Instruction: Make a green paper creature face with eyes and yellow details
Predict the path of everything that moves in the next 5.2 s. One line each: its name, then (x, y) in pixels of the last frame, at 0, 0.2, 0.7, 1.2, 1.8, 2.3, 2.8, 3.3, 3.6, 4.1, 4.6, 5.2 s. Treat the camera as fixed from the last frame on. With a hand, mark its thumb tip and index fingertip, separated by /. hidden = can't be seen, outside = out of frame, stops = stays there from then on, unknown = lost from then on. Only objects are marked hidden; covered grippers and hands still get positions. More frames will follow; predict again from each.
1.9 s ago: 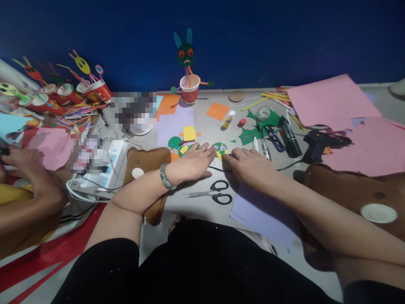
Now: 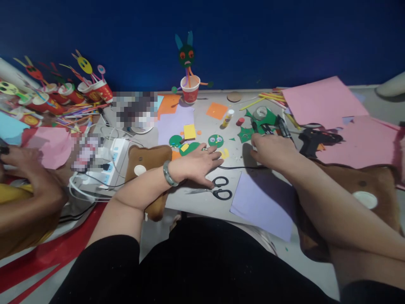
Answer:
white marker pen: (255, 148) (253, 148) (248, 135) (260, 145) (252, 150) (247, 152) (245, 152) stops
right hand: (254, 147)/(254, 144) (254, 148)/(251, 144) (246, 143)/(240, 144) (245, 139)/(238, 142) (236, 151)/(237, 151) (234, 153)/(236, 154) (232, 154)/(234, 155) stops

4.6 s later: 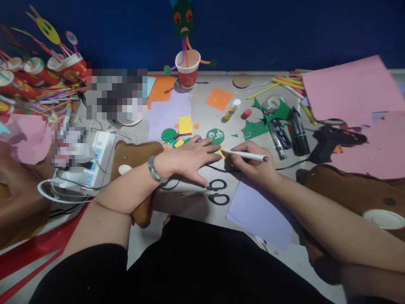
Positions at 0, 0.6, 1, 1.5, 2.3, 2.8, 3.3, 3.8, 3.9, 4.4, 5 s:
white marker pen: (247, 155) (247, 156) (247, 156) (247, 157) (247, 156) (248, 157) (249, 158) (255, 153) stops
right hand: (230, 153)/(233, 155) (229, 154)/(233, 156) (231, 155)/(233, 157) (233, 157)/(234, 159) (232, 154)/(234, 156) (232, 155)/(235, 158) (233, 158)/(237, 160) (240, 150)/(244, 153) (240, 150)/(244, 152) stops

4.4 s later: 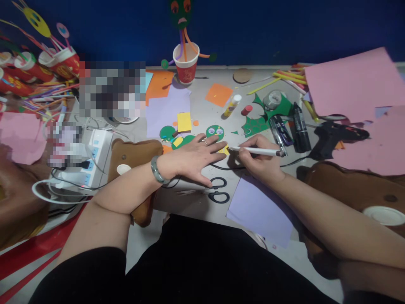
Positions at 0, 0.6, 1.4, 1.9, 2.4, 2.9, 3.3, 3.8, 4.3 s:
left hand: (211, 185)/(224, 160) (211, 185)/(225, 159) (211, 185)/(224, 159) (211, 185)/(225, 159) (212, 185)/(226, 159) (211, 184)/(224, 160) (211, 184)/(225, 160) (212, 185)/(225, 160) (225, 148)/(221, 134)

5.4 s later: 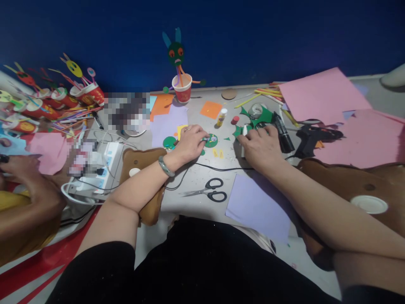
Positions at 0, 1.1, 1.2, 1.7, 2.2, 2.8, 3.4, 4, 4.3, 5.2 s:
white marker pen: (244, 140) (237, 152) stops
left hand: (202, 141)/(208, 140) (208, 145)/(205, 138) (206, 144)/(204, 138) (213, 162)/(210, 161) (213, 166)/(207, 150) (211, 185)/(216, 162) (211, 183)/(218, 158) (210, 181)/(217, 156) stops
right hand: (246, 140)/(241, 143) (231, 146)/(226, 147) (231, 146)/(226, 147) (232, 148)/(224, 150) (236, 147)/(224, 146) (237, 150)/(221, 150) (237, 141)/(224, 136) (231, 142)/(223, 141) (227, 136)/(224, 136) (226, 135)/(228, 139)

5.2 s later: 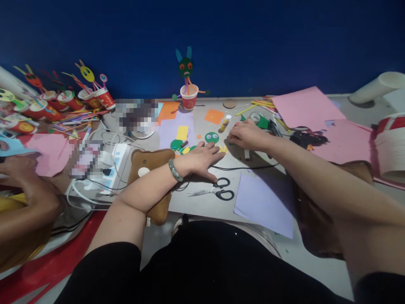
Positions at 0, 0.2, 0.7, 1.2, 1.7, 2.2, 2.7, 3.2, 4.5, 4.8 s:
yellow glue stick: (225, 124) (225, 124) (225, 124) (225, 124) (225, 124) (225, 124) (225, 124) (225, 124) (216, 122) (247, 130)
left hand: (215, 181)/(224, 158) (215, 181)/(224, 157) (215, 180)/(224, 158) (214, 178)/(222, 157) (215, 178)/(222, 158) (215, 178)/(221, 157) (223, 189)/(224, 160) (224, 190)/(227, 159) (220, 190)/(228, 161) (215, 160)/(216, 155)
right hand: (230, 139)/(230, 143) (231, 142)/(232, 145) (231, 141)/(233, 146) (231, 140)/(229, 143) (231, 141)/(231, 143) (274, 195)/(269, 183) unknown

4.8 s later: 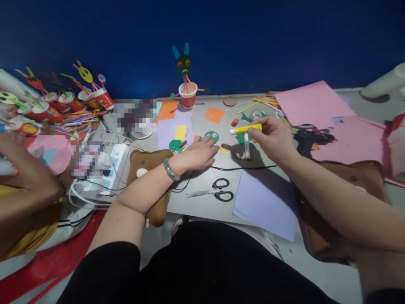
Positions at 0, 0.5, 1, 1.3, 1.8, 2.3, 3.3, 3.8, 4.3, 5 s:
yellow glue stick: (246, 129) (240, 139) (233, 143) (231, 144) (228, 145) (226, 146) (232, 140) (232, 142) (248, 137) (254, 131)
left hand: (214, 160)/(215, 155) (212, 153)/(219, 152) (213, 153)/(222, 155) (210, 152)/(219, 155) (209, 150)/(219, 151) (209, 149)/(219, 150) (207, 149)/(217, 151) (209, 148)/(226, 138) (210, 151)/(234, 135) (226, 165)/(225, 153)
right hand: (243, 130)/(249, 128) (238, 137)/(238, 135) (232, 144)/(230, 141) (230, 146)/(227, 144) (227, 148)/(227, 146) (223, 148)/(224, 148) (228, 138)/(235, 140) (228, 140)/(233, 143) (244, 132)/(248, 134) (252, 121)/(257, 127)

